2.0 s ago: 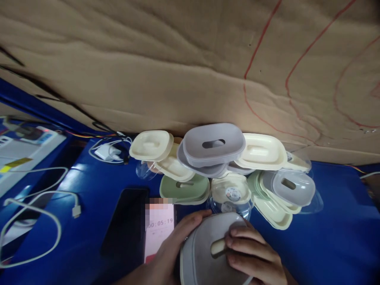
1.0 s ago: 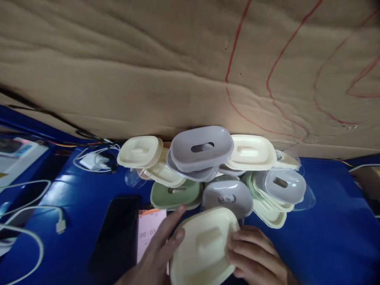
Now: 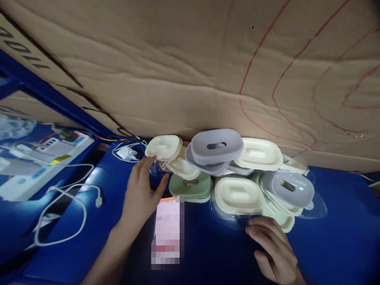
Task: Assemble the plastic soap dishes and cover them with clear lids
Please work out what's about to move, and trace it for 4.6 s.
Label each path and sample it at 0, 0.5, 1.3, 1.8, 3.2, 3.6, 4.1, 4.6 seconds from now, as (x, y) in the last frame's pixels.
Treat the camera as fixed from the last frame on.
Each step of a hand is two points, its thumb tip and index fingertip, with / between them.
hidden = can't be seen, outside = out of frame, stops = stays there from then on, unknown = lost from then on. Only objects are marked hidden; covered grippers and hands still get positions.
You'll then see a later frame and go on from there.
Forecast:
cream soap dish base: (163, 147) (163, 147) (166, 150) (227, 257) hidden hidden hidden hidden
gray slotted soap tray: (217, 146) (217, 146) (229, 151) (259, 252) (225, 258) (227, 256) stops
clear plastic lid: (158, 167) (158, 167) (158, 167) (158, 167) (157, 169) (208, 260) (227, 249) (230, 252)
left hand: (166, 174)/(157, 156) (176, 182)/(182, 174) (166, 172)/(170, 166) outside (159, 169)/(158, 157) outside/(190, 276) (209, 270)/(222, 257) (215, 280)/(219, 258)
right hand: (257, 255)/(248, 235) (253, 243)/(244, 236) (240, 182)/(240, 174) outside/(273, 279) (239, 284)/(236, 268) outside/(262, 267) (238, 281)/(240, 259) (245, 281)/(238, 264)

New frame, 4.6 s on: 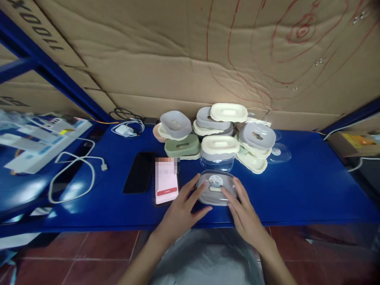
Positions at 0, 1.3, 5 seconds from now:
gray slotted soap tray: (217, 189) (218, 191) (309, 167)
clear plastic lid: (217, 185) (218, 188) (311, 165)
left hand: (207, 205)/(207, 185) (208, 206)/(209, 190) (205, 194)/(206, 183)
right hand: (231, 206)/(222, 190) (224, 207)/(228, 184) (245, 162)/(241, 148)

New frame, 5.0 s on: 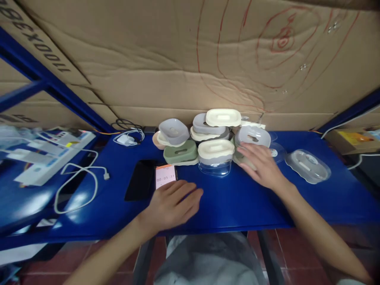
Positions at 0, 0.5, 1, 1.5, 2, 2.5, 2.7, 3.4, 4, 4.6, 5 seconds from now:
cream soap dish base: (216, 149) (210, 166) (214, 193) (212, 197) (215, 197) (216, 195) (215, 195) (216, 194) hidden hidden hidden
gray slotted soap tray: (254, 138) (254, 138) (254, 138) (251, 140) (250, 157) (216, 192) (215, 191) (216, 194) (213, 189) stops
left hand: (202, 198)/(203, 187) (199, 179)/(203, 174) (208, 207)/(211, 203) (206, 210)/(207, 208) (209, 212)/(209, 208) (205, 209)/(206, 202) (205, 209)/(207, 200) (208, 213)/(208, 200) (203, 184)/(201, 161) (206, 194)/(214, 181) (208, 202)/(212, 180)
right hand: (241, 165)/(236, 151) (224, 179)/(217, 178) (245, 161)/(240, 154) (247, 155)/(245, 145) (259, 176)/(247, 165) (218, 212)/(207, 206) (218, 210)/(211, 202) (228, 172)/(220, 168) (225, 171)/(219, 159) (220, 175)/(215, 166) (221, 175)/(216, 162)

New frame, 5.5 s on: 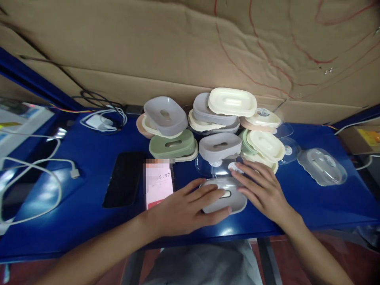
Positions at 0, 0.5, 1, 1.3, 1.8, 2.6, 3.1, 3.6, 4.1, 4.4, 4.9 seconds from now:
gray slotted soap tray: (220, 146) (220, 146) (220, 146) (220, 146) (220, 146) (220, 146) (227, 190) (223, 197) (220, 197) (219, 199) (219, 204)
gray slotted soap tray: (223, 196) (223, 198) (228, 201) (278, 201) (304, 190) stops
clear plastic lid: (229, 174) (223, 194) (228, 199) (279, 199) (306, 188) stops
clear plastic lid: (211, 165) (211, 165) (211, 165) (211, 165) (211, 165) (211, 165) (211, 165) (211, 165) (211, 165) (211, 165) (219, 165)
cream soap dish base: (265, 145) (265, 145) (265, 145) (265, 145) (265, 145) (224, 206) (209, 210) hidden hidden hidden hidden
left hand: (212, 209)/(229, 209) (211, 220)/(221, 198) (214, 226)/(223, 202) (208, 193)/(213, 180) (207, 189)/(215, 177) (211, 225)/(205, 219) (216, 242)/(216, 236) (215, 216)/(217, 214) (212, 213)/(213, 213) (215, 232)/(210, 219) (210, 223)/(211, 219)
right hand: (239, 188)/(231, 173) (228, 214)/(220, 202) (235, 217)/(225, 209) (280, 220)/(285, 207) (274, 175)/(279, 159) (235, 199)/(230, 185) (247, 214)/(238, 209) (235, 217)/(229, 212) (234, 218)/(222, 211) (239, 204)/(228, 192) (227, 180)/(222, 165)

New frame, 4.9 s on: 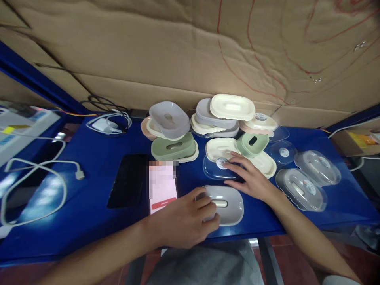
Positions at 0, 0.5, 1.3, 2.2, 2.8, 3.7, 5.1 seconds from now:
gray slotted soap tray: (221, 205) (216, 180) (213, 180) (352, 212) (332, 192) stops
clear plastic lid: (221, 166) (216, 176) (214, 177) (354, 209) (334, 190) stops
green slotted soap tray: (173, 147) (173, 147) (173, 147) (173, 147) (183, 150) (238, 155) (206, 183)
left hand: (212, 224)/(214, 219) (208, 194)/(216, 179) (205, 197)/(214, 180) (188, 165)/(191, 154) (180, 163)/(195, 159) (197, 176)/(200, 167) (200, 157)/(207, 152)
right hand: (229, 182)/(223, 166) (228, 195)/(220, 182) (223, 195)/(213, 183) (333, 210)/(367, 209) (347, 204)/(371, 195) (248, 171)/(248, 162) (217, 203)/(213, 194)

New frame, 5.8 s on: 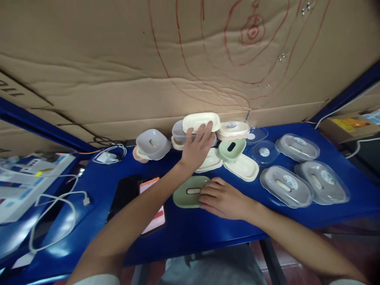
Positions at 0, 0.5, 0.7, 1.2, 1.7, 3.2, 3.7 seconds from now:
clear plastic lid: hidden (207, 133) (207, 125) (188, 147) (195, 178) (195, 193) (194, 192)
gray slotted soap tray: (153, 144) (153, 144) (153, 144) (153, 144) (153, 144) (131, 176) (137, 175)
cream soap dish base: (201, 123) (209, 122) (208, 120) (200, 137) stops
left hand: (209, 142)/(215, 136) (217, 133)/(215, 130) (214, 124)/(210, 122) (180, 152)/(174, 155) (180, 192)/(178, 185) (136, 184)/(134, 185) (133, 199)/(143, 183)
right hand: (200, 208)/(201, 204) (200, 207)/(201, 203) (200, 206)/(200, 202) (206, 194)/(205, 182) (207, 199)/(200, 176) (205, 212)/(192, 195) (204, 212)/(192, 195)

